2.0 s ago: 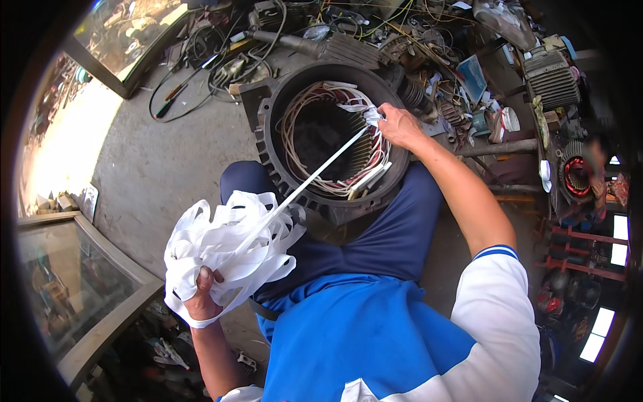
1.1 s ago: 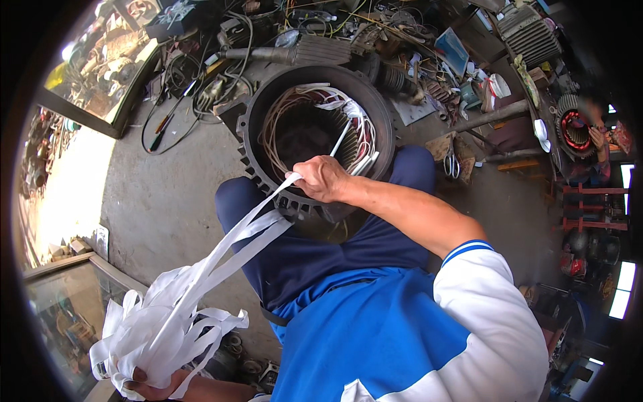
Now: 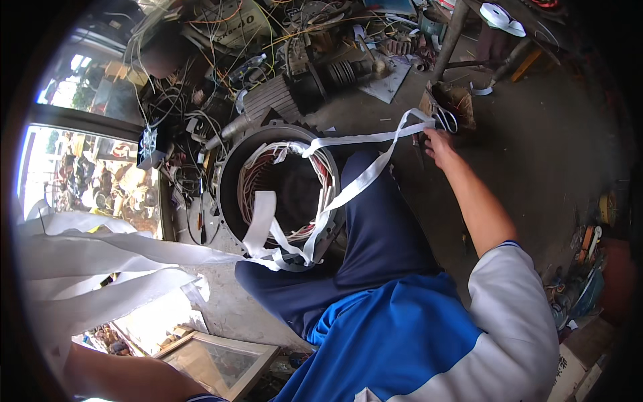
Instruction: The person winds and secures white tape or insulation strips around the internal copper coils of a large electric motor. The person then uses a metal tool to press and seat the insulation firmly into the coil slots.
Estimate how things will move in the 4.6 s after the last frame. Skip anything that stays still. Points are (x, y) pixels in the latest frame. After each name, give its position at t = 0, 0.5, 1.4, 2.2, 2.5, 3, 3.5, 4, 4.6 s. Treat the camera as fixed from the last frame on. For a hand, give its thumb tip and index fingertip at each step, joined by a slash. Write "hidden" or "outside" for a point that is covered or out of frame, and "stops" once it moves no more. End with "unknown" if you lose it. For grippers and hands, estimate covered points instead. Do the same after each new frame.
long white cloth tape: (131, 266) (415, 80) (314, 220) (389, 173) (299, 168) (321, 191) (324, 187) (335, 140) (288, 138)
thin copper wire needle: hidden hidden (242, 107) (216, 104) (245, 120) (328, 221) (338, 224) (332, 165) hidden
left hand: (54, 248)/(65, 237) (385, 115)/(368, 74) (232, 113)/(237, 109) (206, 120)/(216, 114) (239, 137)/(249, 128) (317, 235)/(317, 229) (317, 229)/(314, 227) (314, 144)/(312, 144) (272, 128)/(272, 122)
right hand: (423, 128)/(423, 131) (428, 238)/(428, 231) (325, 195)/(319, 196) (494, 216)/(492, 207) (383, 171)/(377, 144) (353, 223)/(350, 217) (371, 231)/(374, 230) (349, 175)/(353, 174) (325, 159)/(329, 159)

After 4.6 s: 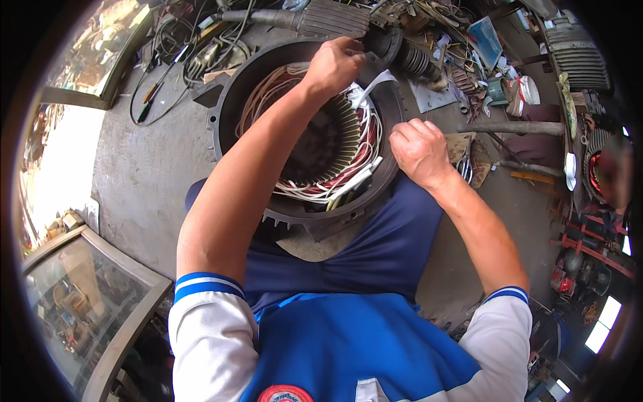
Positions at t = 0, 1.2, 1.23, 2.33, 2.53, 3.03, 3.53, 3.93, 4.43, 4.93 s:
long white cloth tape: (374, 85) (366, 91) (367, 90) (371, 91) (372, 89) (398, 108) (392, 103) (370, 107) (249, 164) (267, 205)
thin copper wire needle: hidden hidden hidden hidden hidden hidden hidden (306, 122) (115, 271) hidden
left hand: (365, 60)/(360, 52) (298, 134)/(302, 129) (299, 136)/(303, 130) (338, 113)/(341, 102) (337, 119)/(332, 120) (306, 135)/(301, 139) (339, 121)/(336, 122) (284, 127)/(282, 126) (113, 288)/(108, 280) (237, 243)/(208, 211)
right hand: (396, 141)/(402, 145) (398, 145)/(399, 146) (397, 143)/(398, 143) (376, 118)/(378, 120) (374, 120)/(375, 123) (402, 106)/(405, 95) (391, 111)/(393, 100) (397, 103)/(401, 94) (325, 125)/(327, 123) (185, 315)/(192, 306)

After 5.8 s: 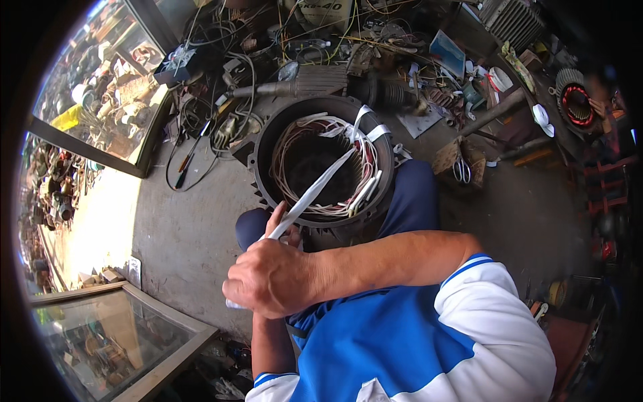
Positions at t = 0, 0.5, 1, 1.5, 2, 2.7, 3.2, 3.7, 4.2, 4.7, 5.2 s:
long white cloth tape: (306, 199) (185, 312) (183, 335) (283, 247) (163, 290) (219, 255) (151, 343) (260, 213) (137, 358) (284, 230) (143, 335)
left hand: (278, 233)/(272, 212) (109, 343)/(119, 334) (101, 368)/(109, 358) (270, 218)/(281, 216) (121, 326)/(113, 322) (187, 233)/(204, 239) (110, 329)/(115, 324) (243, 195)/(254, 202) (96, 348)/(94, 334) (283, 197)/(294, 198) (111, 329)/(108, 320)
right hand: (241, 297)/(246, 286) (343, 170)/(343, 171) (343, 168)/(344, 170) (209, 348)/(221, 347) (350, 157)/(352, 158) (224, 299)/(202, 289) (329, 162)/(329, 163) (229, 259)/(219, 242) (324, 167)/(326, 167) (219, 321)/(217, 314) (322, 168)/(324, 168)

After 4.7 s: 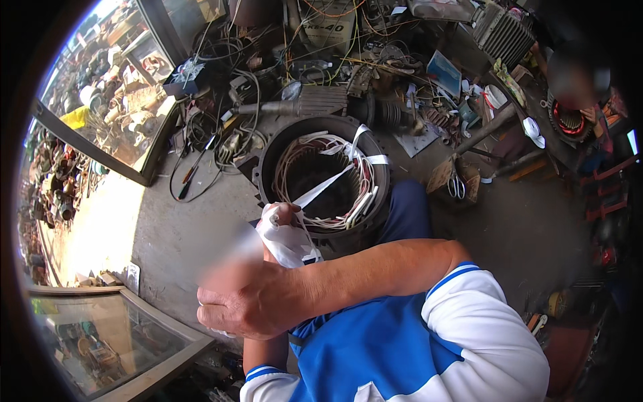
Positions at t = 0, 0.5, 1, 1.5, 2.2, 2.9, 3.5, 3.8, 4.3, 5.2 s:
long white cloth tape: (284, 236) (142, 333) (270, 250) (287, 236) (247, 252) (161, 371) (283, 212) (286, 207) (195, 283) (264, 225)
left hand: (284, 208)/(293, 209) (110, 326)/(107, 317) (293, 210)/(290, 202) (290, 209)/(299, 216) (224, 242)/(236, 245) (120, 375)/(121, 371) (322, 196)/(317, 202) (330, 194)/(329, 198) (154, 333)/(156, 334) (309, 211)/(308, 205)
right hand: (221, 316)/(219, 309) (320, 185)/(322, 185) (276, 215)/(281, 212) (354, 136)/(355, 133) (371, 154)/(376, 143) (353, 147)/(355, 140) (377, 168)/(374, 160) (391, 161)/(387, 153) (359, 146)/(358, 140) (368, 174)/(363, 167)

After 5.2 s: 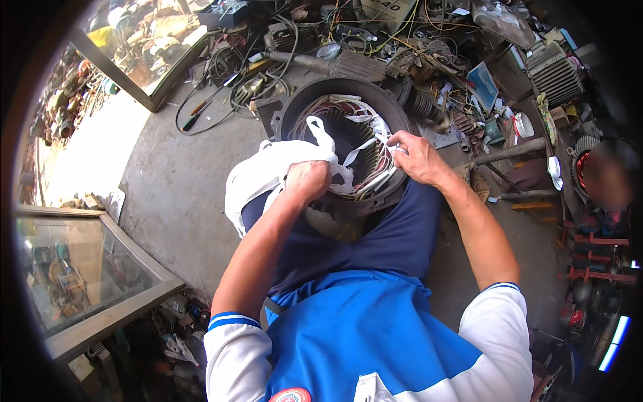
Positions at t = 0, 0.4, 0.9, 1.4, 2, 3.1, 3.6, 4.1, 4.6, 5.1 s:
long white cloth tape: (271, 173) (281, 165) (289, 164) (286, 168) (242, 180) (267, 157) (276, 154) (210, 203) (155, 263) (144, 266)
left hand: (321, 171)/(322, 165) (337, 168)/(337, 157) (290, 163)/(292, 160) (312, 176)/(308, 175) (211, 188)/(207, 190) (263, 168)/(261, 167) (277, 166)/(269, 164) (189, 228)/(190, 221) (118, 291)/(113, 289) (101, 305)/(95, 308)
right hand: (396, 152)/(391, 144) (408, 142)/(403, 135) (407, 139)/(404, 132) (393, 144)/(388, 138) (401, 134)/(397, 127) (387, 158)/(383, 150) (383, 160)/(379, 153) (404, 143)/(401, 136) (384, 132)/(386, 131) (388, 148)/(391, 142)

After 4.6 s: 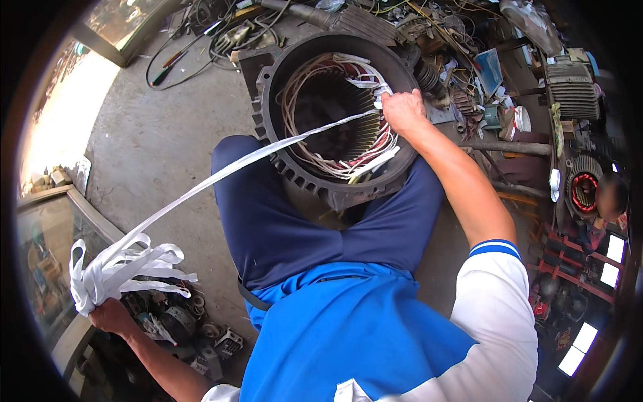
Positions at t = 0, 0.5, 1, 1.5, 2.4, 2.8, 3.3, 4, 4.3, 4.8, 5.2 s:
long white cloth tape: (121, 266) (110, 275) (104, 280) (95, 276) (613, 133) (514, 145) (452, 237) (465, 242) (463, 239) (460, 232) (460, 230)
thin copper wire needle: hidden hidden hidden hidden hidden hidden hidden (442, 231) (427, 224) (419, 228) (415, 226)
left hand: (90, 290)/(85, 286) (76, 309)/(72, 313) (71, 311)/(66, 317) (60, 310)/(54, 314) unknown
right hand: (390, 103)/(390, 102) (391, 122)/(395, 115) (390, 128)/(396, 123) (384, 129)/(385, 126) (522, 234)/(521, 233) (402, 252)/(395, 251) (423, 260)/(428, 259) (476, 256)/(479, 247) (484, 250)/(480, 242) (495, 235)/(509, 228) (508, 251)/(514, 219)

